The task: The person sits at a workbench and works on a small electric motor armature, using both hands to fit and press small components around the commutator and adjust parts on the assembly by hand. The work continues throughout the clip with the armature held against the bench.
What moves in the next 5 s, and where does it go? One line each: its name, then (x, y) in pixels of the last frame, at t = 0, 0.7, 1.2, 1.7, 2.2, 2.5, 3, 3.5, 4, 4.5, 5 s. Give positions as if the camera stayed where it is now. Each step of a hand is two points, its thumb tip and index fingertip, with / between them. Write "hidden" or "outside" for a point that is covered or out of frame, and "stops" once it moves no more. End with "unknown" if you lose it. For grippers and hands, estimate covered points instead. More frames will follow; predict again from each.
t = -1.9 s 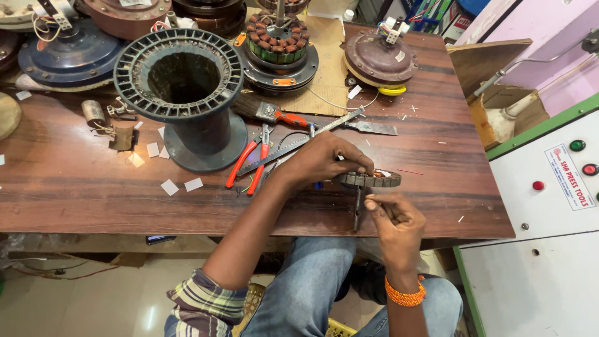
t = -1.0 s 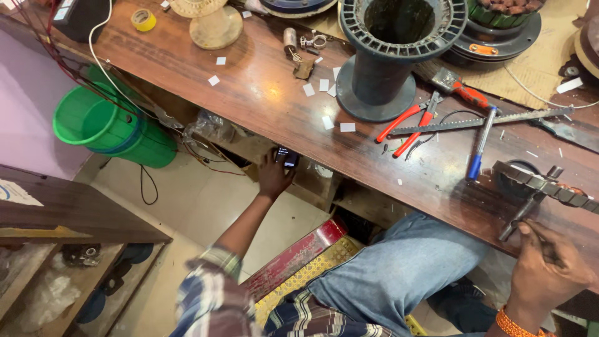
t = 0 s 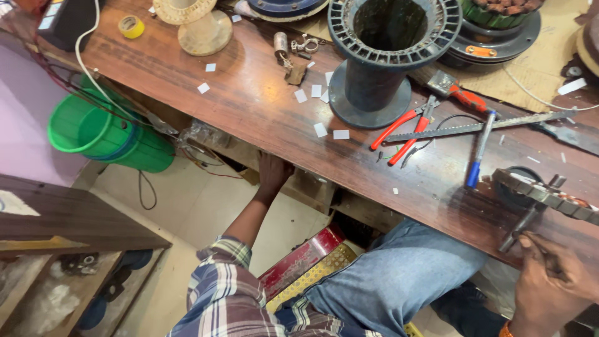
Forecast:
motor armature with shaft: (545, 195) (545, 195) (545, 195) (558, 213) (555, 202) (531, 187) (518, 170) (515, 172) (510, 172) (506, 167) (512, 168)
left hand: (301, 153)/(293, 132) (324, 181)/(319, 150) (472, 275)/(522, 264) outside (584, 225)/outside (552, 204)/(582, 175) (527, 177)/(550, 143) (514, 183)/(537, 147) (552, 158)/(550, 130) (523, 150)/(547, 145) (512, 180)/(555, 144)
right hand: (525, 240)/(532, 240) (511, 233)/(514, 226) (509, 234)/(518, 222) (559, 268)/(564, 262) (578, 274)/(577, 267) outside (595, 160)/outside (579, 161)/(594, 159) (580, 113)/(597, 113) (508, 174)/(521, 173) (525, 222)/(534, 218)

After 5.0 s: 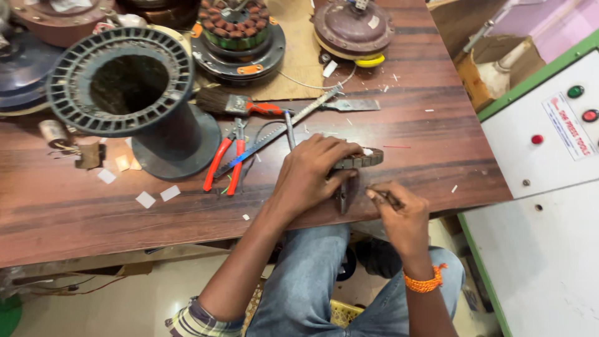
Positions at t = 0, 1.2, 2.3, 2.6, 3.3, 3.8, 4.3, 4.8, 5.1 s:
left hand: (349, 177)/(354, 149) (326, 148)/(335, 140) (340, 172)/(341, 147) (348, 146)/(335, 139) (327, 148)/(335, 140) (337, 171)/(340, 146) (349, 174)/(348, 151) (332, 146)/(340, 140) (329, 149)/(337, 142)
right hand: (372, 192)/(375, 187) (343, 154)/(353, 148) (370, 141)/(375, 138) (347, 121)/(357, 119) (334, 171)/(341, 166) (377, 184)/(379, 178) (362, 129)/(366, 127) (345, 143)/(351, 138) (339, 168)/(344, 164)

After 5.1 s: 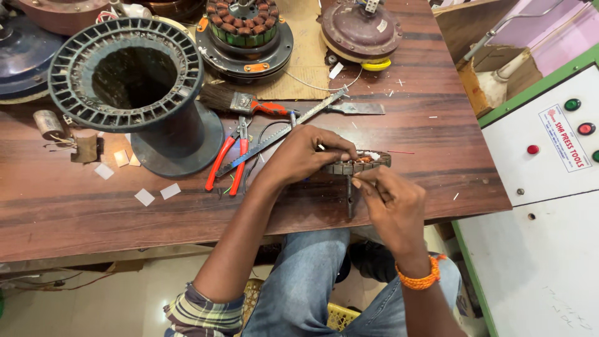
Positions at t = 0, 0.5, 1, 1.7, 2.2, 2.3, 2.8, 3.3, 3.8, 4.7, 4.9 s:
motor armature with shaft: (354, 166) (357, 173) (364, 171) (365, 170) (354, 166) (356, 165) (361, 170) (369, 175) (358, 168) (361, 171) (365, 174)
left hand: (344, 159)/(352, 152) (349, 166)/(355, 156) (362, 185)/(363, 157) (366, 161)/(354, 140) (347, 158)/(355, 150) (348, 159)/(358, 151) (361, 183)/(362, 154) (364, 184)/(370, 162) (366, 152)/(370, 146) (359, 186)/(363, 160) (361, 187)/(364, 164)
right hand: (357, 179)/(362, 175) (358, 198)/(361, 193) (390, 202)/(392, 196) (368, 141)/(374, 137) (357, 177)/(366, 172) (362, 182)/(368, 178) (390, 204)/(390, 198) (389, 147)/(395, 147) (368, 136)/(375, 132) (394, 196)/(398, 194) (397, 186)/(404, 184)

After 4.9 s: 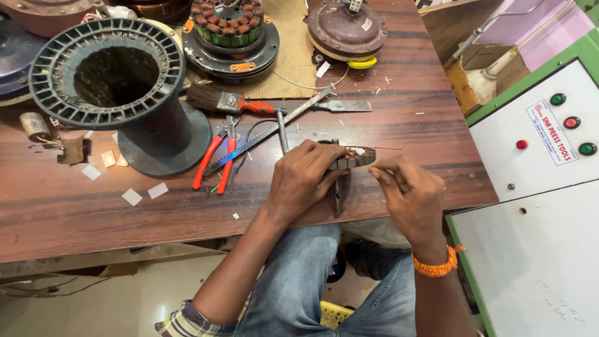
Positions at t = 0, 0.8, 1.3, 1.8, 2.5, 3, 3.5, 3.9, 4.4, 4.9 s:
motor armature with shaft: (343, 160) (340, 153) (331, 160) (339, 160) (341, 160) (339, 156) (341, 158) (337, 160) (341, 160) (348, 159)
left hand: (341, 173)/(342, 150) (347, 137)/(356, 128) (329, 153)/(340, 144) (335, 155)/(342, 149) (340, 174)/(338, 146) (342, 170)/(338, 140) (348, 140)/(347, 130) (327, 153)/(334, 142) (332, 154)/(341, 143) (348, 172)/(358, 145)
right hand: (375, 170)/(381, 168) (345, 121)/(356, 117) (335, 172)/(341, 166) (339, 191)/(342, 189) (361, 151)/(366, 148) (357, 134)/(365, 133) (345, 121)/(356, 118) (344, 167)/(352, 162) (351, 177)/(353, 172) (372, 189)/(369, 181)

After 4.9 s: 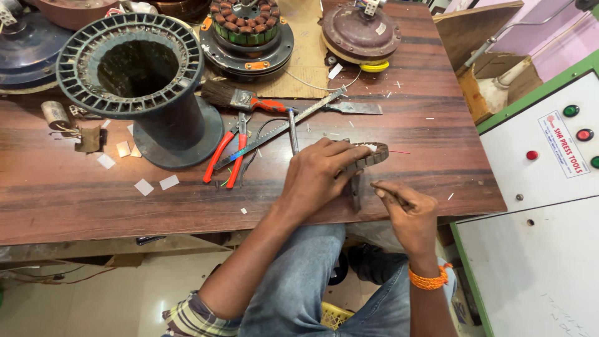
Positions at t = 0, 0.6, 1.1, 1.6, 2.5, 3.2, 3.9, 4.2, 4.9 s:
motor armature with shaft: (358, 160) (354, 156) (348, 149) (336, 153) (350, 157) (345, 147) (348, 139) (349, 140) (346, 151)
left hand: (357, 173)/(369, 147) (349, 167)/(351, 144) (352, 130)/(340, 123) (335, 146)/(342, 136) (343, 170)/(348, 146) (353, 133)/(351, 115) (343, 133)/(350, 122) (341, 133)/(348, 124) (343, 166)/(345, 143)
right hand: (380, 191)/(377, 183) (374, 147)/(377, 143) (354, 116)/(356, 111) (342, 162)/(347, 153) (380, 166)/(383, 162) (353, 106)/(361, 100) (356, 153)/(359, 147) (346, 163)/(350, 158) (379, 169)/(387, 166)

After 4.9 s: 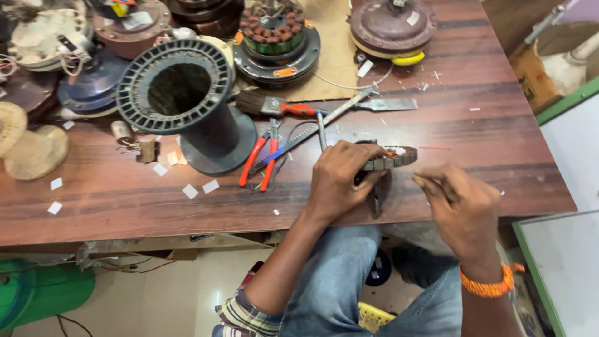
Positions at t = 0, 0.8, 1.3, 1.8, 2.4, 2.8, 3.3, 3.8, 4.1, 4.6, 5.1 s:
motor armature with shaft: (383, 161) (375, 157) (373, 160) (375, 158) (376, 160) (376, 158) (374, 156) (378, 157) (370, 160) (374, 158) (380, 164)
left hand: (380, 176)/(381, 153) (378, 171)/(378, 143) (375, 146)/(380, 140) (368, 152)/(373, 146) (379, 172)/(376, 148) (374, 169)/(377, 145) (373, 170)/(374, 144) (380, 144)/(374, 124) (366, 148)/(374, 142) (365, 152)/(371, 140) (380, 183)/(375, 148)
right hand: (419, 179)/(427, 175) (390, 128)/(398, 125) (378, 138)/(385, 133) (379, 178)/(384, 174) (415, 180)/(421, 176) (390, 140)/(395, 137) (398, 141)/(407, 137) (371, 118)/(385, 114) (374, 157)/(383, 151) (375, 191)/(378, 189) (404, 195)/(405, 191)

